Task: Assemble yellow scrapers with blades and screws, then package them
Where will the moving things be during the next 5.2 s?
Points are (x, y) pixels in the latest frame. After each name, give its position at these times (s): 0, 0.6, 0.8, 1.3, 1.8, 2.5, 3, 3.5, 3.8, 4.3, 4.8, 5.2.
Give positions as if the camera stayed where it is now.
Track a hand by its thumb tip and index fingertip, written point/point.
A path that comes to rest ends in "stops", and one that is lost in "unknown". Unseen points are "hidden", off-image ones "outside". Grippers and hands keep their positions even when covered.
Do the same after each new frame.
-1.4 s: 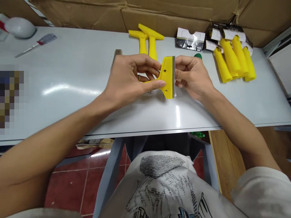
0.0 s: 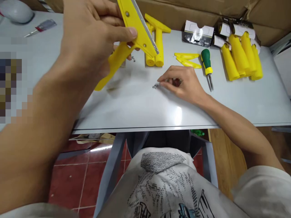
yellow scraper with blade: (127, 46) (149, 64) (147, 65) (155, 67) (155, 69) (160, 77) (159, 77) (160, 77) (160, 77) (158, 76) (147, 73) (146, 73)
green and yellow screwdriver: (208, 68) (208, 68) (208, 68) (208, 68) (208, 68) (208, 68) (208, 68) (208, 68) (208, 68) (208, 68) (209, 67) (219, 38)
small metal screw: (157, 85) (163, 87) (162, 88) (172, 85) (171, 82) (168, 70) hidden hidden hidden hidden hidden hidden
left hand: (166, 35)/(138, 25) (160, 65)/(150, 54) (159, 66)/(149, 55) (161, 72)/(154, 61) (163, 72)/(156, 61) (176, 81)/(170, 68) (178, 77)/(170, 70) (175, 75)/(171, 71) (177, 72)/(172, 75) (174, 69)/(165, 74) (173, 84)/(171, 80) (170, 90)/(167, 90)
right hand: (160, 82)/(158, 84) (166, 85)/(162, 88) (170, 85)/(163, 88) (176, 79)/(172, 79) (173, 79)/(171, 81) (171, 66)/(167, 69) (165, 64)/(176, 63) (170, 70)/(177, 60) (172, 70)/(176, 60) (169, 72)/(178, 74) (210, 67)/(210, 43) (214, 45)/outside

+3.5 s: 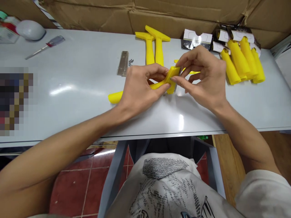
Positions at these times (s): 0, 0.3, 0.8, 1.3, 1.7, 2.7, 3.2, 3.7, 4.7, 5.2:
yellow scraper with blade: (160, 84) (160, 84) (158, 83) (147, 80) (146, 81) (149, 80) (149, 83) (155, 82) (157, 83) (157, 83)
green and yellow screwdriver: (207, 74) (207, 74) (207, 74) (209, 71) (217, 45) (212, 61) hidden hidden (209, 45) (219, 48)
left hand: (175, 82)/(171, 78) (176, 79)/(171, 81) (173, 76)/(165, 81) (173, 89)/(171, 86) (170, 95)/(168, 96) (175, 97)/(169, 95) (173, 94)/(170, 93) (175, 92)/(172, 92) (180, 94)/(173, 95) (178, 91)/(175, 93)
right hand: (170, 77)/(175, 67) (172, 77)/(175, 67) (168, 79)/(178, 81) (210, 71)/(209, 48) (212, 52)/(233, 3) (217, 36)/(237, 14) unknown

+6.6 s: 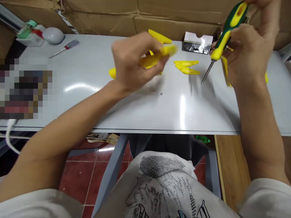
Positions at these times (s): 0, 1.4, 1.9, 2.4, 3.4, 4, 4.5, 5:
yellow scraper with blade: (148, 61) (155, 85) (164, 85) stops
green and yellow screwdriver: (224, 40) (203, 76) (208, 68) (219, 54) (203, 54) (192, 61) (200, 50) (202, 50)
left hand: (164, 63)/(162, 59) (176, 90)/(175, 93) (172, 87)/(178, 85) (168, 93)/(172, 83) (166, 87)/(171, 82) (170, 85)/(172, 84) (168, 85)/(171, 84) (167, 85)/(169, 85)
right hand: (224, 41)/(233, 11) (190, 77)/(194, 80) unknown

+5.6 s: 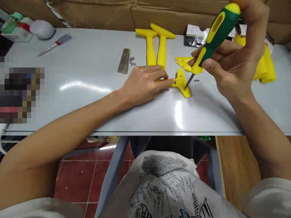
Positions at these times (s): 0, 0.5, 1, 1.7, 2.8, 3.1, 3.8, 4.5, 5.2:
yellow scraper with blade: (166, 82) (166, 82) (170, 87) (167, 85) (166, 82) (167, 83) (165, 83) (166, 86) (167, 86)
green and yellow screwdriver: (211, 46) (209, 46) (212, 51) (210, 50) (210, 51) (211, 49) (211, 50) (205, 55) (210, 56)
left hand: (170, 86)/(173, 83) (170, 85)/(172, 84) (171, 88)/(175, 87) (170, 89)/(174, 86) (172, 84)/(174, 85) (170, 84)/(173, 84) (172, 87)/(174, 83) (174, 91)/(172, 88) (172, 87)/(171, 87)
right hand: (202, 75)/outside (202, 85)/(243, 3) (195, 59)/(221, 32) (206, 73)/(227, 18) (198, 70)/(214, 43) (197, 72)/(212, 43) (201, 73)/(232, 4) (189, 76)/(208, 16) unknown

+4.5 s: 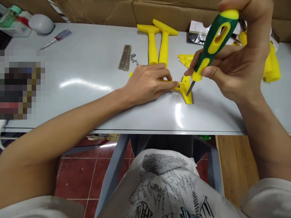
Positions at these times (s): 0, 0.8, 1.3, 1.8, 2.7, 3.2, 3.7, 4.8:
green and yellow screwdriver: (211, 51) (217, 51) (221, 52) (251, 35) (228, 76) stops
bunch of packaged yellow scrapers: (266, 59) (266, 59) (266, 59) (266, 59) (266, 59) (266, 59) (257, 50) (246, 49)
left hand: (176, 89)/(174, 86) (175, 85)/(173, 85) (175, 85)/(173, 84) (175, 87)/(175, 85) (160, 68)/(168, 54) (163, 65)/(166, 58) (161, 65)/(167, 58) (170, 70)/(170, 61)

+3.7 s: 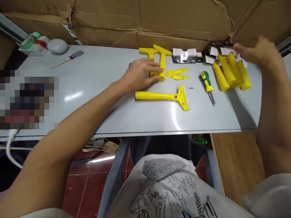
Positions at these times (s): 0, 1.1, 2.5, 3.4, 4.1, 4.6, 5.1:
bunch of packaged yellow scrapers: (230, 68) (216, 70) stops
left hand: (159, 78)/(164, 72) (167, 83)/(167, 75) (168, 99)/(167, 93) (180, 96)/(173, 87) (182, 92)/(167, 92) (174, 90)/(172, 89) (170, 90)/(172, 87)
right hand: (229, 49)/(251, 40) (203, 66)/(203, 63) (188, 75)/(191, 78) (172, 84)/(178, 86) (171, 89)/(171, 93) (167, 92)/(163, 85) (172, 86)/(175, 78)

